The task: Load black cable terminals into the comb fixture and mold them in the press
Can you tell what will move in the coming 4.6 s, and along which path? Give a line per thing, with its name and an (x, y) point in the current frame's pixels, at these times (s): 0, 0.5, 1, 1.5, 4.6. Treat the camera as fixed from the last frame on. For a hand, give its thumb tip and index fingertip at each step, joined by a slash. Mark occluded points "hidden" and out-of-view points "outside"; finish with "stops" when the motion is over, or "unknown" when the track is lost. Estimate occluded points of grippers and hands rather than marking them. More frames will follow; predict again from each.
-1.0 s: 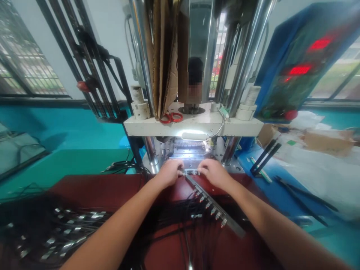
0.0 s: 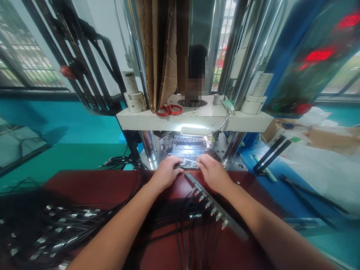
metal comb fixture loaded with black cables: (215, 205) (215, 205) (213, 203) (216, 206) (189, 141)
metal comb fixture bar: (190, 167) (198, 169) (197, 166) stops
translucent plastic runner: (191, 161) (251, 163) hidden hidden hidden
left hand: (182, 169)/(185, 164) (182, 166)/(186, 164) (183, 176)/(195, 176) (188, 181)/(196, 179) (181, 171)/(181, 176)
right hand: (201, 163)/(199, 167) (265, 168)/(264, 168) unknown

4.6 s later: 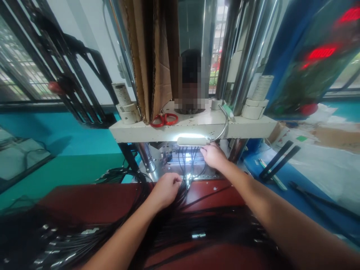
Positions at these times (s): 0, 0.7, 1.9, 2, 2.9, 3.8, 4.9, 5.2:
left hand: (181, 183)/(181, 189) (183, 182)/(185, 186) (185, 185)/(185, 189) (185, 184)/(186, 189) (182, 182)/(183, 183) (182, 183)/(183, 182) (173, 170)/(177, 168) (179, 154)/(186, 148)
right hand: (201, 149)/(200, 148) (198, 152)/(198, 151) (193, 152)/(196, 148) (193, 153)/(196, 149) (187, 152)/(192, 150) (182, 154)/(184, 152) (181, 153)/(184, 149) (201, 151)/(201, 146)

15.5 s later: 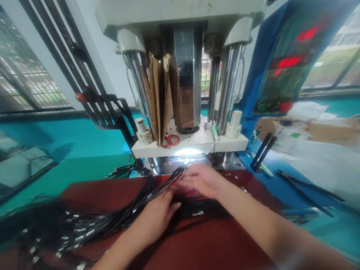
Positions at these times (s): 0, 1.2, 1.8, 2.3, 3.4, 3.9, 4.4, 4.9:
bunch of black cables with bare metal terminals: (190, 205) (186, 198) (187, 197) (188, 200) (188, 205) (188, 204) (187, 202) (187, 195)
left hand: (180, 210)/(184, 195) (177, 206)/(177, 202) (179, 203)/(180, 207) (179, 205)/(180, 205) (178, 212)/(178, 211) (178, 211)/(179, 210) (178, 210)/(179, 208) (178, 202)/(178, 206)
right hand: (187, 176)/(186, 173) (195, 190)/(192, 192) (195, 193)/(195, 195) (198, 198)/(201, 200) (198, 205)/(202, 204) (198, 204)/(200, 203) (197, 200)/(197, 199) (201, 198)/(197, 193)

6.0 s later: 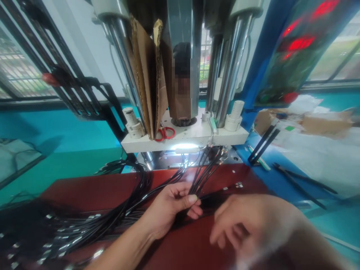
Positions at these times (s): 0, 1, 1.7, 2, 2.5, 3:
bunch of black cables with bare metal terminals: (195, 187) (194, 182) (201, 198) (204, 205) (204, 208) (197, 209)
left hand: (199, 197)/(199, 199) (196, 189)/(199, 188) (209, 208)/(212, 215) (210, 217)/(215, 224) (217, 196)/(218, 193) (206, 196)/(202, 193)
right hand: (229, 265)/(210, 243) (202, 177)/(204, 180) (196, 188)/(193, 184) (208, 164)/(205, 159) (199, 181)/(195, 181) (206, 166)/(207, 168)

